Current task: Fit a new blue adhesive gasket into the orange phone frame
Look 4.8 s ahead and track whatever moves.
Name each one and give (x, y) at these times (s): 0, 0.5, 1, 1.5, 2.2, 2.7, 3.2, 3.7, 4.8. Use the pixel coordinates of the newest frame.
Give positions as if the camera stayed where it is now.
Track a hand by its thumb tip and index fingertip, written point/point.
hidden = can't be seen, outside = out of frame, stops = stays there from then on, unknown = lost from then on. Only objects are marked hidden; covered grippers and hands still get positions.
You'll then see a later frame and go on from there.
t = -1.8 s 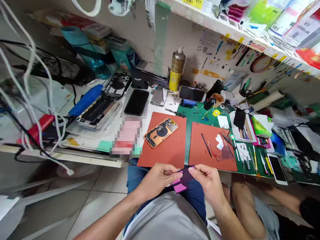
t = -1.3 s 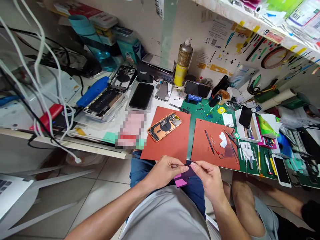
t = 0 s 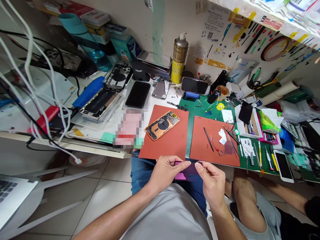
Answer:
black phone battery: (185, 171) (188, 168) (190, 163) (190, 164) (162, 173) (161, 171) (164, 170) (169, 165) (176, 171)
pink protective film: (185, 171) (187, 168) (190, 163) (189, 163) (162, 173) (161, 171) (164, 170) (169, 165) (176, 170)
orange phone frame: (162, 125) (162, 125) (162, 125) (162, 125) (158, 127) (160, 130) (168, 130) (172, 129) (172, 129)
right hand: (197, 166)/(194, 166) (200, 160)/(197, 163) (202, 160)/(198, 161) (195, 166)/(195, 166) (177, 132)/(161, 117) (171, 129)/(159, 120) (179, 132)/(168, 121) (174, 163)/(174, 168) (181, 169)/(180, 176)

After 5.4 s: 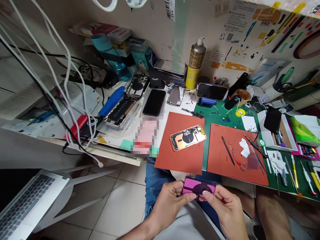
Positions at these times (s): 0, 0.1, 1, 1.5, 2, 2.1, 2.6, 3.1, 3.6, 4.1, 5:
black phone battery: (198, 189) (198, 189) (193, 175) (195, 171) (198, 174) (198, 174) (200, 179) (201, 177) (202, 176) (202, 177) (202, 180)
pink protective film: (198, 189) (198, 188) (196, 177) (197, 173) (200, 176) (200, 177) (201, 179) (203, 178) (204, 177) (205, 176) (206, 175)
left hand: (201, 198)/(199, 195) (200, 197)/(199, 193) (195, 171)/(195, 167) (195, 168)/(195, 168) (192, 167)/(194, 173) (193, 168)/(196, 173) (196, 176)/(203, 172) (201, 197)/(206, 171) (202, 199)/(205, 172) (203, 193)/(208, 169) (203, 194)/(208, 170)
right hand: (205, 192)/(203, 200) (205, 191)/(204, 199) (220, 175)/(217, 176) (195, 190)/(194, 188) (201, 190)/(195, 188) (201, 188)/(196, 187) (204, 185)/(198, 184) (204, 183)/(198, 183) (205, 182)/(199, 182) (206, 179)/(201, 180) (208, 175)/(205, 177)

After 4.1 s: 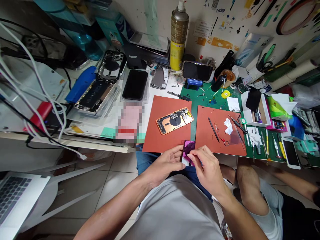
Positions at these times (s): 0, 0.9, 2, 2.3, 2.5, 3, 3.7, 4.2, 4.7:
black phone battery: (188, 154) (188, 157) (185, 161) (185, 163) (186, 164) (183, 161) (182, 158) (186, 171) (186, 173)
pink protective film: (189, 151) (190, 151) (189, 151) (193, 151) (197, 149) (215, 144) (237, 137) stops
left hand: (189, 167)/(194, 147) (189, 168)/(194, 148) (192, 154)/(189, 151) (193, 156)/(191, 152) (193, 157)/(190, 155) (188, 156)/(186, 156) (184, 153)/(182, 154) (192, 164)/(190, 163) (183, 153)/(186, 160)
right hand: (192, 155)/(188, 157) (194, 152)/(191, 154) (196, 160)/(191, 159) (198, 151)/(196, 152) (200, 148)/(200, 149) (221, 147)/(221, 144) (239, 146)/(234, 139) (204, 159)/(195, 162) (196, 168)/(192, 169)

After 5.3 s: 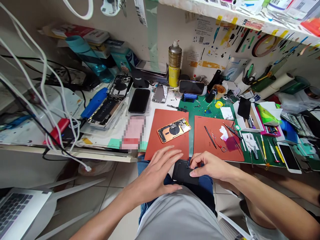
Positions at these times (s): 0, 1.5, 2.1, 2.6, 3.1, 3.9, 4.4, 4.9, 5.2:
black phone battery: (185, 173) (201, 159) (178, 147) (173, 142) stops
left hand: (180, 185)/(184, 156) (170, 143)/(167, 125) (165, 149)/(169, 130) (169, 153)/(168, 138) (167, 146)/(169, 136) (168, 145)/(172, 136) (169, 147)/(172, 136) stops
right hand: (190, 177)/(194, 175) (202, 166)/(212, 161) (186, 150)/(189, 151) (181, 145)/(182, 145) (181, 145)/(181, 143) (180, 141)/(183, 142) (179, 141)/(184, 142) (181, 140)/(185, 142) (183, 141)/(185, 143)

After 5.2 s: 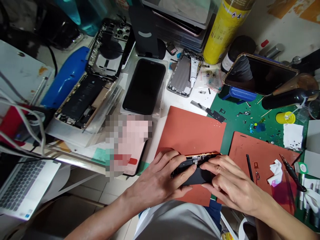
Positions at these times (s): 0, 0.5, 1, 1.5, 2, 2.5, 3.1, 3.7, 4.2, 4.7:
left hand: (185, 180)/(194, 167) (184, 179)/(193, 168) (182, 177)/(193, 167) (185, 179)/(193, 167) (186, 179)/(193, 166) (186, 179)/(193, 166) (189, 189)/(191, 169) (180, 200)/(171, 184) (180, 188)/(175, 181) (178, 184)/(175, 180)

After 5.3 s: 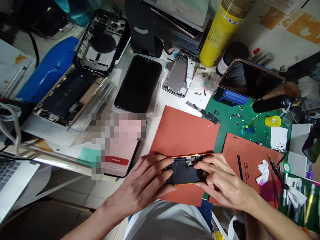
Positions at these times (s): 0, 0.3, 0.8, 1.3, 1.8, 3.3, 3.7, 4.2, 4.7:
left hand: (171, 184)/(171, 175) (171, 184)/(171, 175) (172, 191)/(168, 175) (171, 189)/(166, 174) (172, 189)/(166, 175) (172, 188)/(167, 173) (170, 185)/(167, 175) stops
right hand: (202, 180)/(209, 191) (202, 180)/(210, 191) (203, 180)/(211, 192) (203, 180)/(212, 192) (203, 181)/(213, 192) (201, 180)/(211, 191) (201, 180)/(210, 190) (200, 181)/(207, 190) (200, 182)/(203, 187)

